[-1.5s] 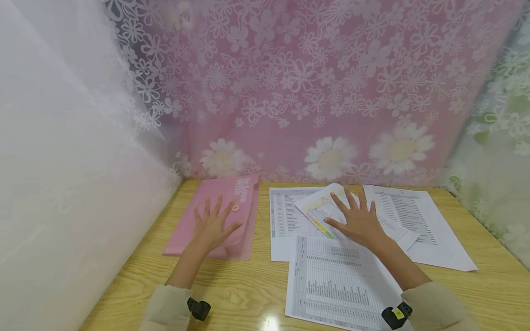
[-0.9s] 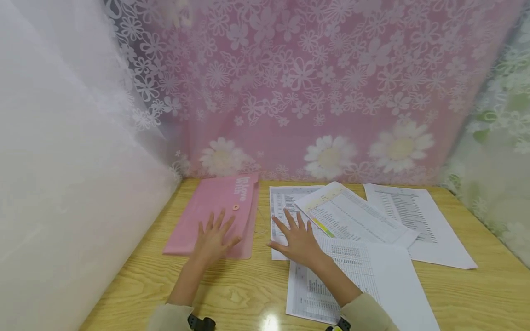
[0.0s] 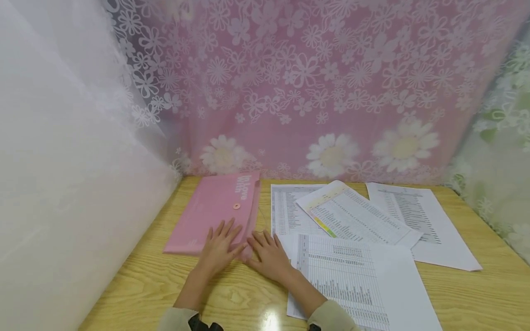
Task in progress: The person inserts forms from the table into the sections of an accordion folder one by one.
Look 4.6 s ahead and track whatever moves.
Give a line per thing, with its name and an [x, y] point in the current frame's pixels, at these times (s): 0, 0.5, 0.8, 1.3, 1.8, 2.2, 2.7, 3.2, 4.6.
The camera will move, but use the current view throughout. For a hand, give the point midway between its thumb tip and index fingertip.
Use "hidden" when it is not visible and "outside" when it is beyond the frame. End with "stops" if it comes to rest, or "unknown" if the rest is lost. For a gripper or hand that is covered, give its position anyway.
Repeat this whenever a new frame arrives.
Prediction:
left hand: [250, 235] [253, 234] [256, 231] [256, 226] [241, 218] [228, 209] [222, 203] [221, 204] [218, 201]

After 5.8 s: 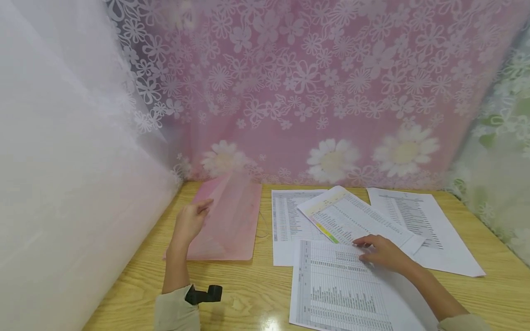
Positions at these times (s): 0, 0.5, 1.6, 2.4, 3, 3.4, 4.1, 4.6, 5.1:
form with gray table and blank lower half: [359, 291] [359, 289] [355, 273] [340, 262] [328, 251] [322, 241] [310, 226] [300, 218] [290, 214]
right hand: [360, 249] [359, 250] [366, 249] [358, 244] [353, 237] [348, 228] [340, 215] [329, 206] [320, 202]

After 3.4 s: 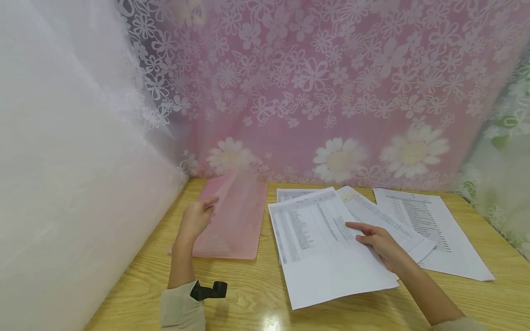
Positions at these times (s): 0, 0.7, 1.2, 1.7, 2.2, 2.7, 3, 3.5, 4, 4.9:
form with gray table and blank lower half: [328, 241] [317, 225] [306, 218] [297, 213] [289, 211] [278, 204] [271, 202] [262, 196] [256, 194] [245, 196]
right hand: [355, 228] [347, 215] [336, 205] [327, 201] [319, 199] [309, 194] [303, 191] [295, 187] [292, 187] [273, 191]

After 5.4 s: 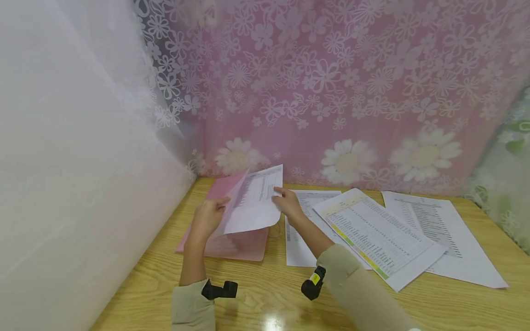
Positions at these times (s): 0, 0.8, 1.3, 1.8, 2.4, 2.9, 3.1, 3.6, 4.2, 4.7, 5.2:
form with gray table and blank lower half: [253, 200] [249, 197] [247, 198] [244, 200] [242, 202] stops
right hand: [278, 192] [274, 200] [268, 201] [262, 204] [254, 208] [248, 210] [247, 211] [248, 211] [248, 210] [266, 205] [317, 199]

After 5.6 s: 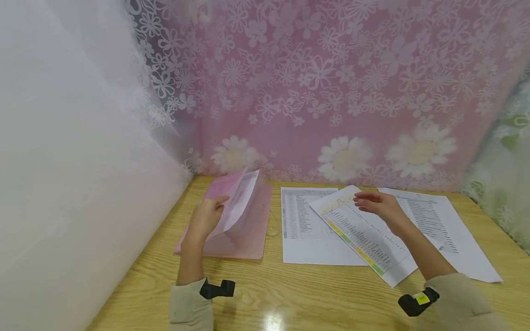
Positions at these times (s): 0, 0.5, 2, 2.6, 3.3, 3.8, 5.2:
form with yellow, orange and green highlights: [373, 231] [373, 231] [365, 238] [356, 237] [352, 244] [354, 234] [314, 214]
right hand: [362, 198] [402, 212] [416, 237] [395, 230] [388, 235] [388, 231] [351, 217]

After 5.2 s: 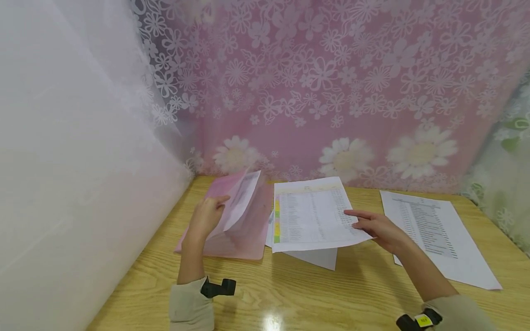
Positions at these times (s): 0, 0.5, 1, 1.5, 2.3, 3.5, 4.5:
form with yellow, orange and green highlights: [316, 214] [303, 204] [291, 205] [283, 209] [275, 205] [256, 206] [246, 207]
right hand: [352, 217] [342, 212] [328, 214] [319, 215] [311, 208] [286, 206] [267, 207]

